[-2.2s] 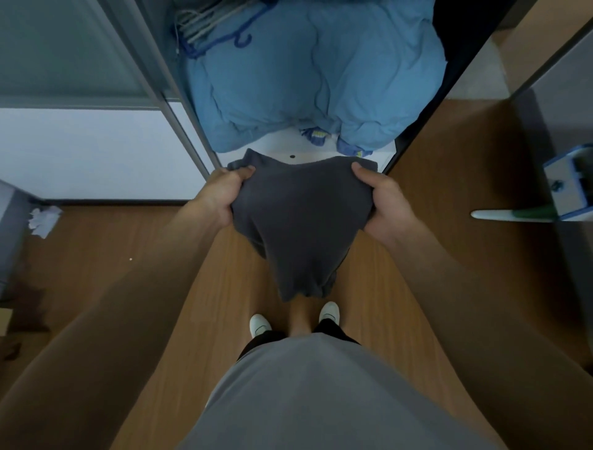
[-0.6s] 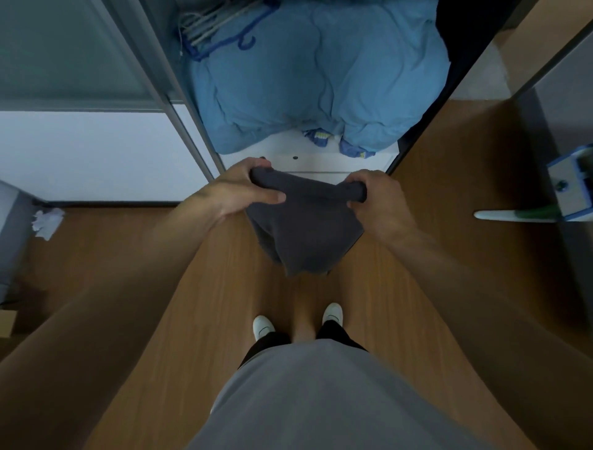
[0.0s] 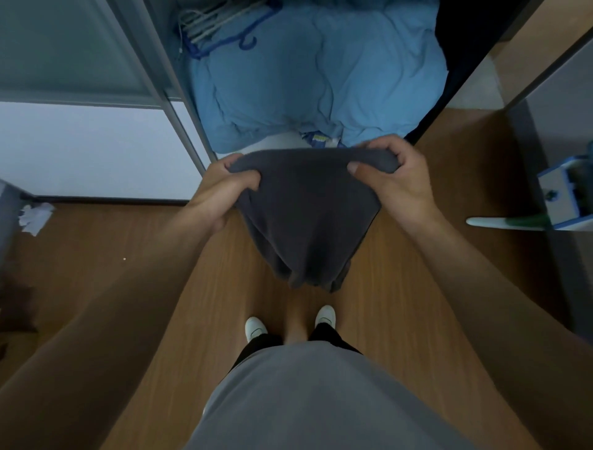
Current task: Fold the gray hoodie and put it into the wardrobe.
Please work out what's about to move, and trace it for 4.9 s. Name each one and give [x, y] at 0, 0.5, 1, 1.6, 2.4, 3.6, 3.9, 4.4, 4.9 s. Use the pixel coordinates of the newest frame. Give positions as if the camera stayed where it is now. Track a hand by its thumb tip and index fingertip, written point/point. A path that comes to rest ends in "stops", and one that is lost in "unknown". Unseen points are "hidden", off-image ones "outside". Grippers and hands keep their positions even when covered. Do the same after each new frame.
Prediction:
gray hoodie: [310, 209] [286, 205] [321, 215] [280, 224] [273, 218] [268, 222] [265, 177] [219, 2] outside
left hand: [257, 189]/[266, 171] [248, 141]/[243, 141] [287, 219]/[280, 209] [224, 168]/[241, 180] [219, 215]/[231, 201] [228, 200]/[239, 173] [226, 145]/[231, 120] outside outside
right hand: [350, 166]/[360, 154] [327, 209]/[312, 196] [362, 153]/[340, 157] [322, 186]/[314, 191] [320, 180]/[330, 167] [312, 228]/[323, 206] [322, 165]/[333, 149] [341, 33]/[316, 43] outside

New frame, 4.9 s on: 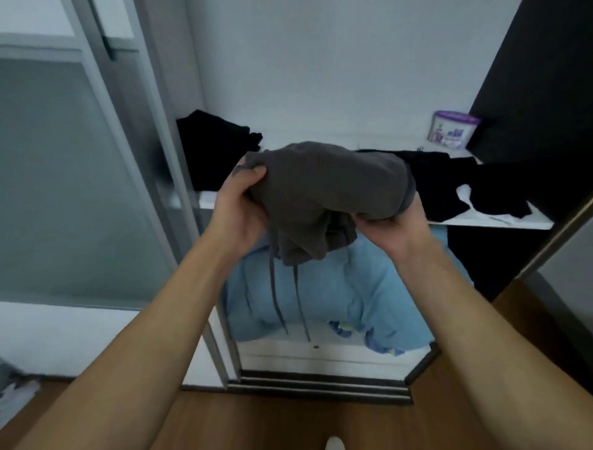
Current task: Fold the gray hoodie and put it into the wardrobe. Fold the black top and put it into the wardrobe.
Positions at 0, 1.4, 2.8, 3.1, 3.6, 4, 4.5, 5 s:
gray hoodie: [322, 190] [304, 164] [295, 164] stops
black long-sleeved top: [445, 183] [445, 183] [427, 189] [433, 196] [405, 262] [333, 339] [290, 346] [301, 371]
left hand: [265, 174]/[273, 162] [294, 152]/[290, 147] [435, 169]/[438, 171] [448, 212]/[467, 203] [378, 262]/[386, 255] [350, 301]/[366, 300] [341, 325]/[362, 329] [290, 308]/[296, 274]
right hand: [379, 177]/[364, 169] [329, 145]/[324, 150] [450, 219]/[447, 223] [484, 158]/[474, 163] [413, 341]/[395, 323] [370, 290]/[356, 291] [319, 346]/[344, 269] [325, 349]/[323, 361]

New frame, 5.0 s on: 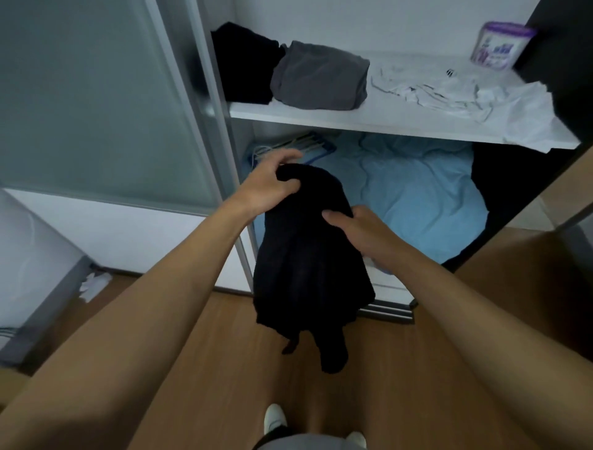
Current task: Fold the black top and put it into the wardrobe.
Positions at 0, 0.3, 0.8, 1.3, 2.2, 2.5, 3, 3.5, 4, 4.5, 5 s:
black long-sleeved top: [308, 255] [333, 238] [339, 222] [323, 261] [324, 279] [327, 289] [366, 319] [361, 308] [345, 311] [356, 314] [368, 318]
left hand: [297, 185]/[305, 160] [300, 268]/[301, 233] [307, 219]/[311, 237] [289, 189]/[279, 210] [342, 204]/[342, 224] [331, 231]/[327, 243] [346, 292]/[355, 267] [318, 296]/[324, 301] [314, 283]/[300, 287] [359, 270]/[363, 282] [367, 268]/[375, 281]
right hand: [321, 211]/[320, 225] [347, 173]/[343, 185] [381, 148]/[382, 166] [392, 183]/[384, 199] [356, 260]/[343, 249] [384, 249]/[373, 250] [349, 272]/[368, 290] [374, 250]/[396, 274] [416, 276]/[410, 286] [375, 275]/[375, 296] [370, 284]/[373, 282]

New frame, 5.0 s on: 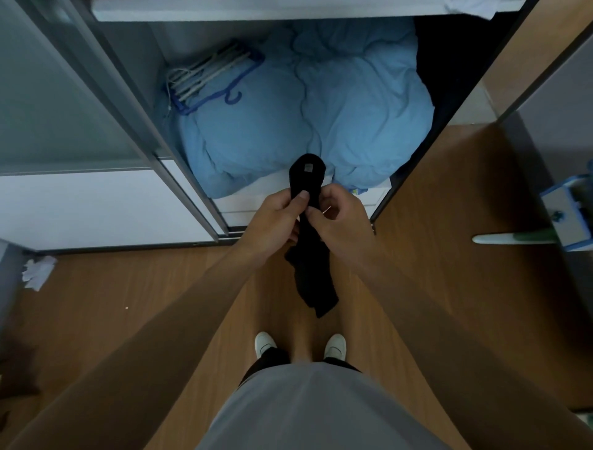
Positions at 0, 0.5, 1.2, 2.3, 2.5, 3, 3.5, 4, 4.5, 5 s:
black long-sleeved top: [310, 243] [298, 240] [292, 258] [305, 261] [303, 265] [309, 267] [338, 270] [324, 284] [291, 259] [297, 247]
left hand: [303, 190]/[314, 203] [305, 204]/[297, 205] [304, 208]/[307, 204] [282, 236]/[271, 250] [289, 227]/[281, 241] [282, 281]/[278, 266] [304, 282]/[313, 271] [262, 247]/[268, 245] [236, 221]/[258, 223] [251, 208]/[273, 213]
right hand: [308, 207]/[311, 205] [318, 220]/[300, 194] [307, 207]/[313, 203] [325, 217]/[327, 215] [336, 224]/[322, 219] [313, 224]/[315, 238] [302, 230]/[313, 242] [312, 264]/[317, 265] [324, 251]/[316, 246] [333, 228]/[329, 239]

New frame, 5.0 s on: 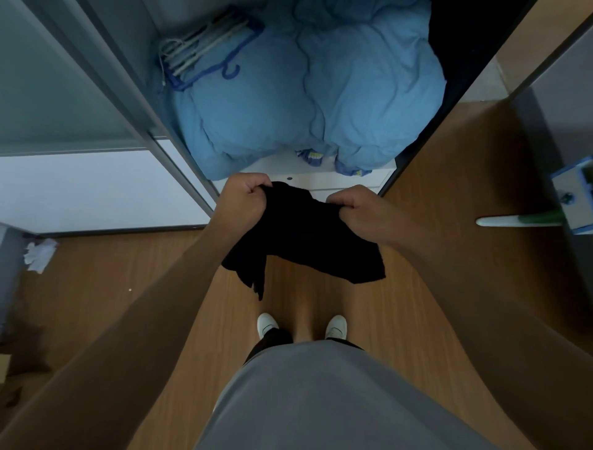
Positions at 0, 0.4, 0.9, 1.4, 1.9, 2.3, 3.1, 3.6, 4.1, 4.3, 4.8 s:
black long-sleeved top: [301, 232] [304, 248] [314, 253] [303, 258] [314, 259] [328, 247] [300, 237] [302, 227] [308, 257] [317, 245] [316, 232]
left hand: [252, 191]/[275, 197] [252, 226]/[256, 233] [247, 230]/[258, 237] [241, 202]/[257, 211] [289, 213]/[298, 206] [289, 205]/[311, 204] [288, 181]/[301, 184] [275, 181]/[292, 193] [286, 202]/[295, 210] [301, 234]/[302, 220] [295, 198]/[307, 206]
right hand: [339, 212]/[335, 224] [306, 226]/[339, 229] [324, 235]/[346, 237] [314, 251]/[330, 251] [300, 226]/[302, 233] [303, 205]/[309, 215] [347, 213]/[331, 238] [344, 209]/[331, 218] [345, 205]/[334, 212] [349, 206]/[337, 208] [355, 210]/[340, 213]

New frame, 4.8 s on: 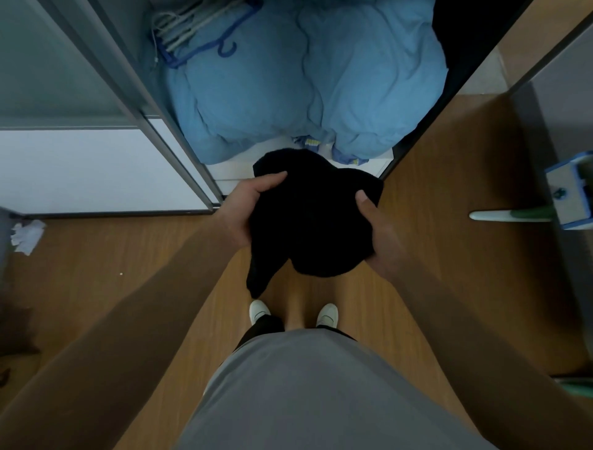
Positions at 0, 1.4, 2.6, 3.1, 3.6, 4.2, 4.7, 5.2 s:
black long-sleeved top: [310, 215] [303, 219] [291, 230] [293, 220] [315, 212] [277, 224] [248, 212] [192, 118]
left hand: [290, 179]/[302, 189] [265, 171]/[270, 178] [268, 200]/[270, 186] [253, 186]/[257, 176] [279, 198]/[281, 187] [230, 192]/[240, 196] [188, 164]/[183, 140] [157, 99]/[157, 58]
right hand: [351, 194]/[336, 198] [347, 182]/[335, 190] [332, 215]/[340, 225] [338, 192]/[331, 192] [376, 145]/[353, 150] [326, 183]/[319, 191] [294, 176]/[303, 147] [267, 96]/[257, 85]

